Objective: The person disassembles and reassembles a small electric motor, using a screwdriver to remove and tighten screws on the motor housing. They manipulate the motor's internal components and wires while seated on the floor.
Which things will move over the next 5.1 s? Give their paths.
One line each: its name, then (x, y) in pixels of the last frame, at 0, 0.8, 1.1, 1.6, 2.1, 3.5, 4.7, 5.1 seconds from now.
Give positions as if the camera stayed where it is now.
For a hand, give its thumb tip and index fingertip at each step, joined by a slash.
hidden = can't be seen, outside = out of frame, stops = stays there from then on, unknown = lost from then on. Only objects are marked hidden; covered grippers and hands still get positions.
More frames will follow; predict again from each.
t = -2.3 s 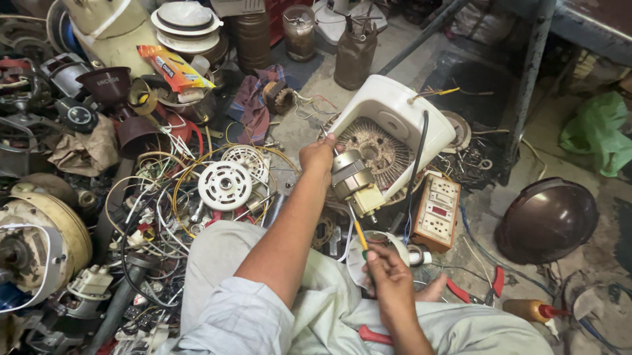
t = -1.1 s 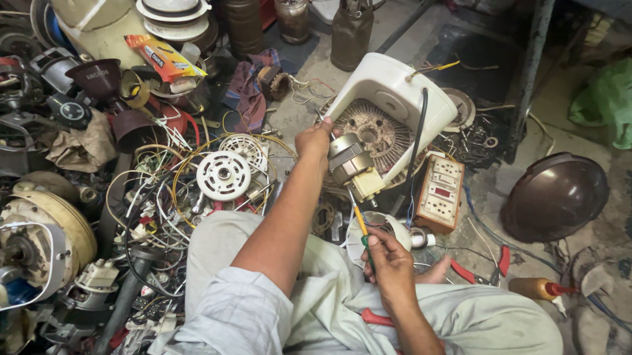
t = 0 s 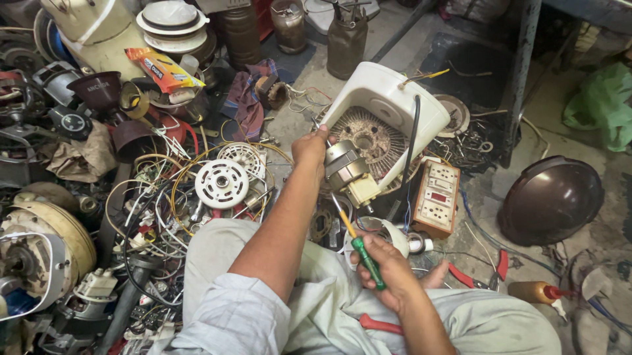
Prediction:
screwdriver with yellow shaft and green handle: (355, 240) (364, 238) (363, 238) (363, 233) (368, 230) (361, 180) (370, 187) (396, 224)
right hand: (370, 237)/(356, 233) (372, 241)/(363, 233) (372, 242)/(363, 233) (364, 240)/(362, 231) (368, 238)/(375, 226) (336, 196)/(375, 155) (358, 194)/(380, 170) (392, 237)/(400, 218)

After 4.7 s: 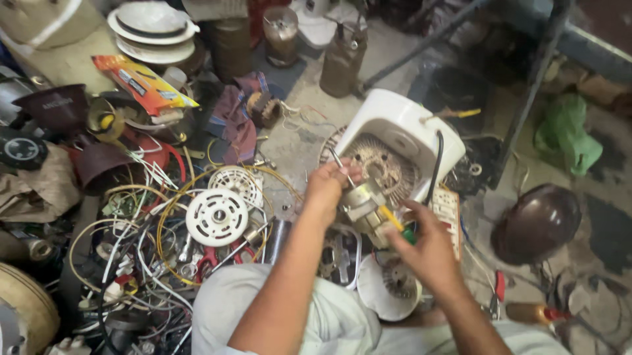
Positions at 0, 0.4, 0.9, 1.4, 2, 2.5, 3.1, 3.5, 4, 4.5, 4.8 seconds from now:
small electric motor with cream gearbox: (366, 207) (363, 207) (362, 204) (363, 203) (365, 204) (365, 204) (367, 204) (362, 201) (360, 204) (354, 203) (351, 204)
screwdriver with yellow shaft and green handle: (398, 225) (425, 262) (420, 260) (425, 251) (421, 257) (425, 257) (441, 254) (524, 280) hidden hidden hidden
left hand: (346, 167)/(351, 161) (344, 159)/(332, 165) (337, 162)/(341, 160) (347, 163)/(331, 159) (348, 165)/(335, 160) (342, 159)/(346, 155) (343, 147)/(332, 158) (337, 150)/(341, 152) (336, 147)/(331, 159) (335, 153)/(337, 157) (331, 152)/(331, 157)
right hand: (389, 233)/(405, 205) (423, 276)/(427, 255) (420, 274)/(423, 253) (426, 273)/(431, 251) (422, 267)/(420, 250) (434, 271)/(427, 260) (447, 269)/(441, 258) (528, 306)/(529, 298) (598, 321)/(597, 315) (581, 298)/(583, 292) (532, 275)/(535, 266)

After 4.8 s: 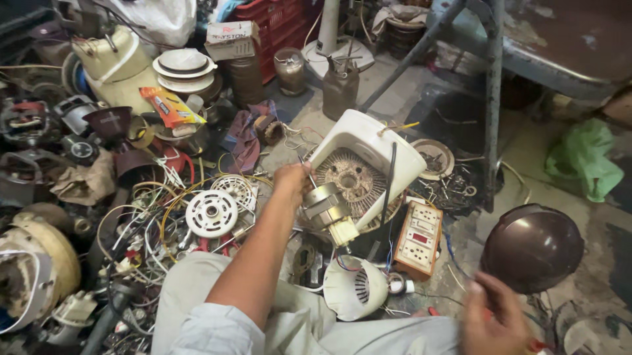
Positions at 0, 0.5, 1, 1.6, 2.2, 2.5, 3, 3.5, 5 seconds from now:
small electric motor with cream gearbox: (328, 211) (327, 201) (351, 205) (335, 230) (344, 233) (340, 231) (347, 235) (327, 230) (331, 201)
left hand: (311, 162)/(312, 166) (315, 203)/(306, 193) (343, 231)/(328, 170) (334, 251)/(322, 199) (328, 256)/(318, 202) (330, 252)/(318, 201) (330, 256)/(321, 203) (328, 251)/(319, 200) (334, 207)/(322, 186)
right hand: (472, 286)/(478, 277) (306, 185)/(334, 171) (374, 206)/(387, 186) (391, 254)/(386, 236) (400, 244)/(413, 253) (408, 249)/(399, 240) (411, 240)/(421, 247) (389, 251)/(371, 231) (384, 239)/(387, 243)

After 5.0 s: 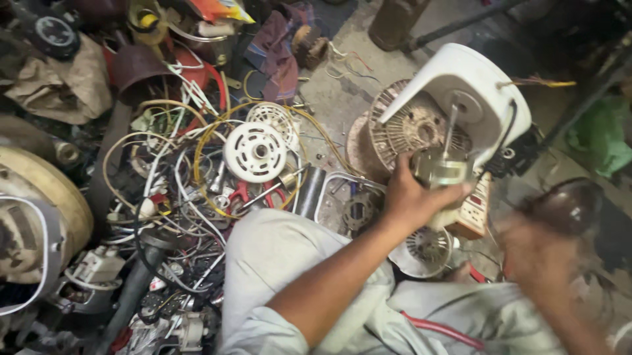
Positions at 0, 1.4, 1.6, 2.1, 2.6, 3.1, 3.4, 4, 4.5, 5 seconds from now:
small electric motor with cream gearbox: (444, 177) (445, 165) (447, 166) (443, 157) (445, 159) (445, 159) (444, 158) (443, 157) (442, 176) (434, 180)
left hand: (465, 190)/(418, 153) (462, 156)/(420, 158) (455, 156)/(421, 164) (438, 139)/(430, 144) (438, 140)/(421, 154) (439, 140)/(416, 156) (440, 140)/(428, 151) (430, 136)/(423, 154) (447, 156)/(407, 161) (436, 160)/(410, 148)
right hand: (505, 228)/(498, 229) (350, 183)/(354, 179) (361, 180)/(365, 175) (345, 189)/(347, 191) (344, 183)/(342, 179) (333, 178)/(338, 175) (335, 182)/(334, 178) (330, 193)/(330, 190) (327, 196)/(327, 198) (326, 185)/(332, 192)

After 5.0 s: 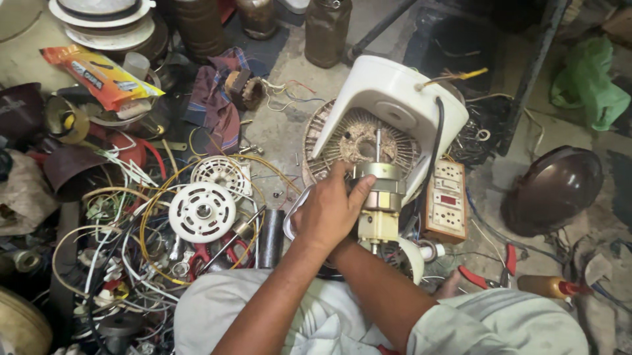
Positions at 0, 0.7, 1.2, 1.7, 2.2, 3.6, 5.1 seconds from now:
small electric motor with cream gearbox: (378, 197) (373, 194) (357, 200) (362, 200) (368, 197) (367, 194) (402, 166)
white vented plastic motor cover: (407, 260) (407, 260) (385, 278) (384, 280) (389, 278) (386, 273) (371, 278)
left hand: (371, 178)/(348, 168) (396, 205)/(348, 165) (321, 177)/(383, 198) (328, 182)/(381, 193) (334, 180)/(380, 191) (328, 178)/(383, 194) (403, 188)/(370, 153)
right hand: (294, 215)/(301, 221) (335, 319)/(339, 317) (412, 264)/(417, 242) (377, 212)/(381, 202) (397, 199)/(397, 194) (396, 193)/(394, 180) (399, 228)/(433, 164)

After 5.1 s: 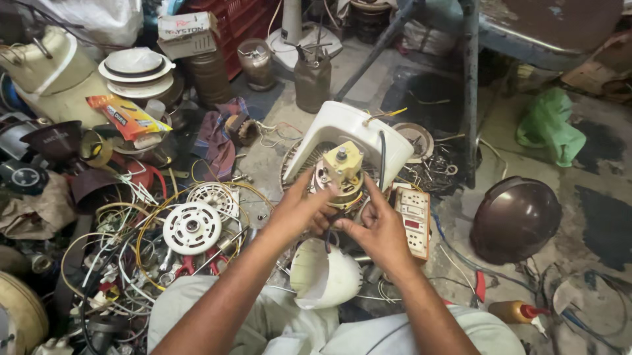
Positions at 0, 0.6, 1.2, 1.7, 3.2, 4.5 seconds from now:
small electric motor with cream gearbox: (340, 176) (334, 163) (333, 166) stops
screwdriver with metal shaft and green handle: hidden hidden hidden outside (358, 204) (333, 180)
white vented plastic motor cover: (325, 274) (339, 268) stops
left hand: (333, 189)/(320, 168) (352, 194)/(317, 144) (350, 198)/(316, 153) (350, 196)/(329, 162) (350, 201)/(314, 151) (350, 197)/(310, 153)
right hand: (340, 226)/(367, 175) (352, 217)/(363, 171) (417, 267)/(408, 261) outside (373, 205)/(381, 195) (353, 164)/(365, 173)

